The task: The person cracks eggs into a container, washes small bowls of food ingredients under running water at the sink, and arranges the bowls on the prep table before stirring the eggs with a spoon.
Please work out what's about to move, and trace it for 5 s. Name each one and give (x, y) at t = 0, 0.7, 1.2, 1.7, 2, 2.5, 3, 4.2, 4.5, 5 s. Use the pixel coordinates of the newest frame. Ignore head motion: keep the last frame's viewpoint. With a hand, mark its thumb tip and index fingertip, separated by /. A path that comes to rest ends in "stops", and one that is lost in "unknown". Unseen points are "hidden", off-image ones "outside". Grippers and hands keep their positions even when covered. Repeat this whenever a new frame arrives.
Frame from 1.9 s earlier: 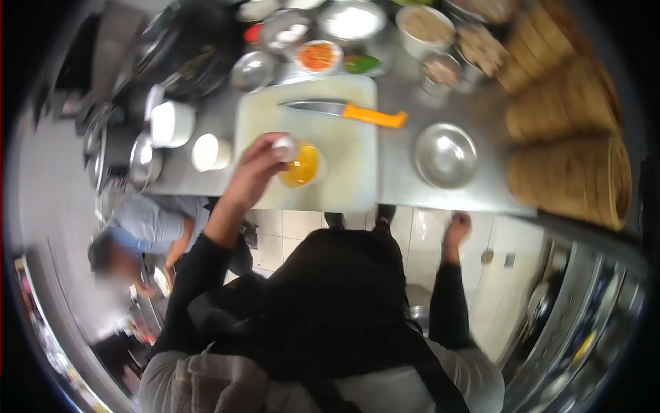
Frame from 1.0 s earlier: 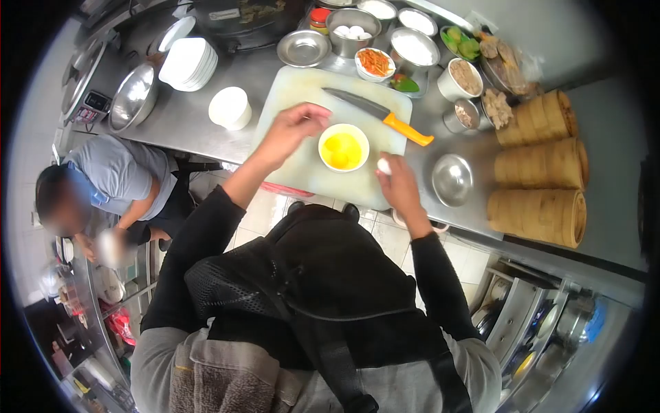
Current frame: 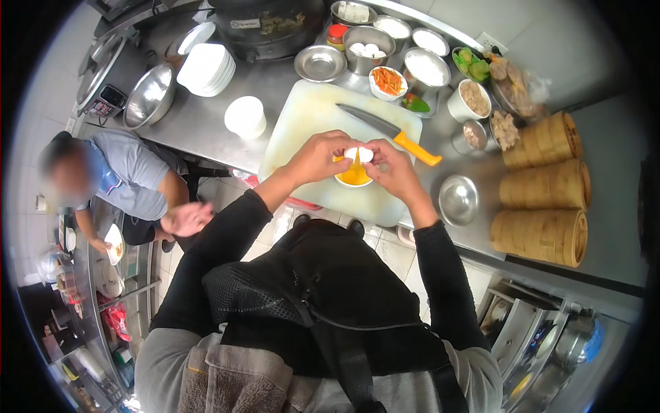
white egg: (358, 155) (376, 145) (425, 281) hidden hidden hidden (380, 246) (405, 267) hidden hidden
white egg: hidden hidden hidden hidden hidden (408, 38) (383, 265) (355, 260) (358, 263) (361, 234)
white egg: hidden hidden hidden hidden hidden (390, 51) (380, 265) (350, 260) (348, 255) (342, 243)
left hand: (348, 163)/(363, 145) (333, 105)/(335, 107) (362, 56)/(357, 48) (372, 56)/(380, 46) (381, 54)/(380, 52) (405, 35)/(412, 40) (386, 263)/(381, 262) (356, 261)/(356, 257) (358, 266)/(359, 259) (359, 236)/(364, 230)
right hand: (367, 168)/(367, 151) (393, 140)/(374, 142) (435, 281)/(429, 279) (426, 242)/(420, 238) (429, 268)/(422, 264) (387, 287)/(383, 287) (367, 264)/(366, 265) (407, 266)/(409, 269) (429, 232)/(433, 229) (424, 253)/(428, 255)

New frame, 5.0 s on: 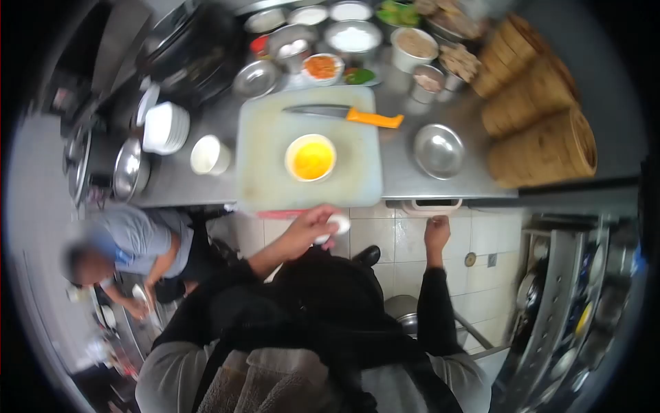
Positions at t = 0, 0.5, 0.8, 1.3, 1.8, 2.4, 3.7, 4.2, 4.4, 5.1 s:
white egg: (338, 223) (323, 162) (361, 156) (335, 140) (300, 149) (300, 153) (274, 135) (289, 153) (281, 151) (271, 147)
white egg: (322, 237) (297, 182) (254, 179) (280, 159) hidden hidden (355, 150) (314, 146) (303, 142) (293, 139)
left hand: (334, 226)/(341, 218) (303, 152)/(316, 161) (248, 158)/(257, 156) (302, 158)/(303, 130) (296, 165)/(295, 147) (298, 166)/(297, 149) (272, 132)/(280, 122) (309, 159)/(316, 136) (301, 156)/(302, 134) (289, 151)/(290, 135)
right hand: (430, 218)/(435, 219) (315, 171)/(326, 145) (356, 161)/(359, 141) (330, 148)/(325, 129) (309, 156)/(307, 138) (306, 158)/(304, 145) (352, 156)/(351, 135) (313, 146)/(311, 125) (307, 152)/(309, 130) (303, 153)/(288, 132)

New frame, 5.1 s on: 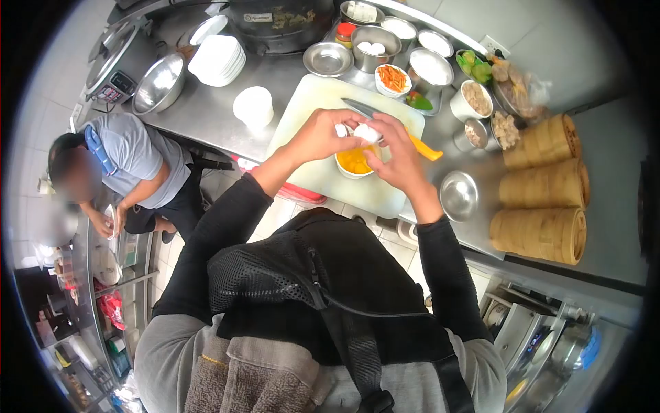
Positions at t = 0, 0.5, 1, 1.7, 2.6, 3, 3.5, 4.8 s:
white egg: (341, 130) (420, 151) hidden hidden hidden hidden hidden hidden
white egg: (367, 133) (419, 168) (429, 244) hidden hidden hidden hidden hidden
white egg: hidden hidden hidden hidden hidden (431, 109) (408, 165) (373, 130)
white egg: hidden hidden hidden hidden hidden (426, 83) (300, 118) (353, 128)
left hand: (356, 141)/(363, 127) (414, 159)/(424, 126) (365, 90)/(363, 84) (384, 58)/(380, 53) (382, 59)/(378, 55) (418, 112)/(432, 94) (298, 107)/(309, 111) (369, 143)/(380, 124)
right hand: (370, 150)/(369, 126) (434, 152)/(424, 141) (435, 236)/(434, 229) (433, 271)/(428, 269) (444, 282)/(442, 282) (446, 125)/(439, 113) (401, 169)/(407, 155) (374, 137)/(377, 124)

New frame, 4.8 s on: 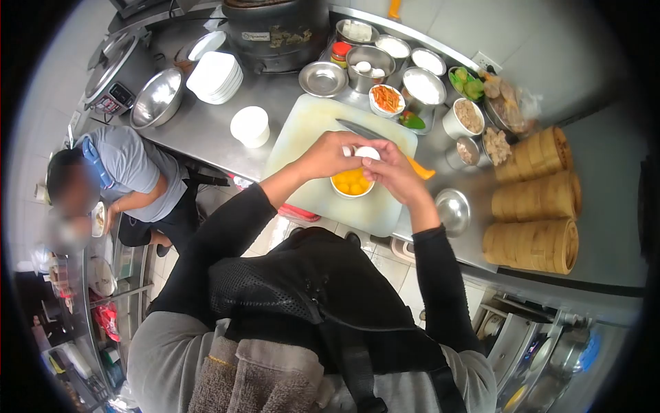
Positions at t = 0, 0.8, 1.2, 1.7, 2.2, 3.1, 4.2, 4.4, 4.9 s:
white egg: (367, 154) (354, 163) (375, 156) (416, 282) (396, 283) (380, 282) (380, 282) (388, 276) (423, 249)
white egg: (348, 152) (331, 162) (325, 154) (310, 152) (294, 189) (274, 240) (330, 252) (332, 258) (339, 274)
left hand: (363, 166)/(374, 148) (343, 172)/(358, 154) (338, 136)/(340, 138) (324, 141)/(328, 144) (343, 162)/(342, 157) (285, 235)/(286, 236) (336, 249)/(334, 246) (330, 246)/(330, 244) (345, 271)/(344, 268)
right hand: (368, 160)/(371, 146) (362, 175)/(363, 155) (378, 155)/(371, 150) (426, 277)/(417, 272) (422, 246)/(422, 246) (463, 277)/(460, 275) (378, 288)/(385, 291) (380, 282)/(384, 282) (425, 256)/(429, 255)

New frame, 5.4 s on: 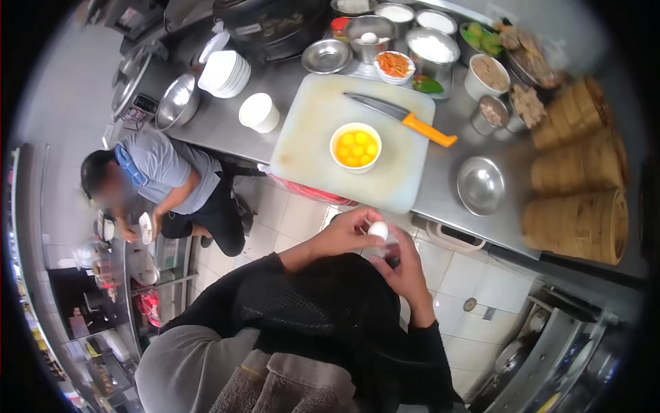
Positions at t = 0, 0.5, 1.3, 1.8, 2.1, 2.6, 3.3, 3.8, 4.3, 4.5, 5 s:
small steel bowl: (481, 186) (481, 186) (481, 186) (481, 186) (481, 186) (481, 186) (481, 186) (481, 186) (481, 186) (481, 189) (458, 282)
white egg: (378, 231) (291, 180) (396, 170) (351, 126) (351, 129) (346, 119) (446, 261) hidden hidden hidden hidden
left hand: (376, 241)/(380, 222) (289, 187)/(292, 172) (300, 159)/(304, 155) (341, 134)/(356, 112) (343, 139)/(355, 119) (338, 128)/(350, 109) (285, 146)/(304, 153) (276, 174)/(294, 178) (267, 177)/(273, 175) (257, 152)/(262, 149) (420, 213)/(436, 213)
right hand: (387, 250)/(393, 239) (349, 180)/(351, 165) (392, 176)/(397, 156) (349, 131)/(354, 115) (352, 142)/(358, 122) (355, 134)/(351, 111) (453, 262)/(451, 251) (464, 238)/(464, 235) (494, 202)/(494, 206) (490, 215)/(492, 219) (451, 308)/(450, 305)

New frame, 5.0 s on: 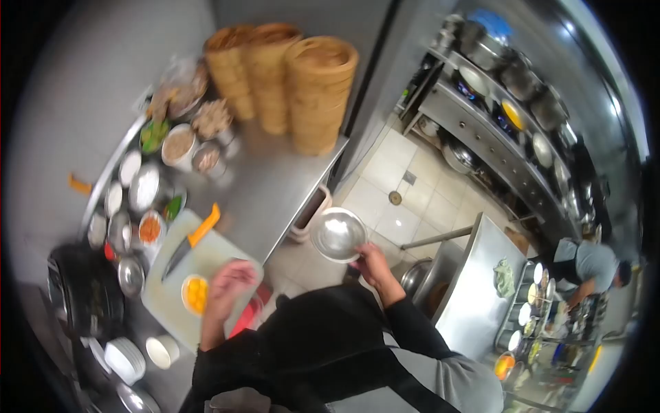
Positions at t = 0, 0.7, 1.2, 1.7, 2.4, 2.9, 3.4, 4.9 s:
small steel bowl: (338, 234) (458, 169) (493, 127) (460, 55) (394, 20) (392, 9) (401, 11) (500, 53)
left hand: (242, 282)/(248, 265) (384, 167)/(382, 170) (472, 104)/(473, 109) (454, 49)/(452, 46) (393, 12)/(391, 13) (387, 7)/(387, 6) (403, 8)/(402, 8) (496, 45)/(496, 47)
right hand: (360, 246)/(358, 245) (468, 179)/(470, 184) (499, 135)/(499, 138) (486, 69)/(485, 68) (448, 79)/(448, 81) (441, 66)/(442, 69) (441, 68)/(443, 72) (418, 156)/(416, 162)

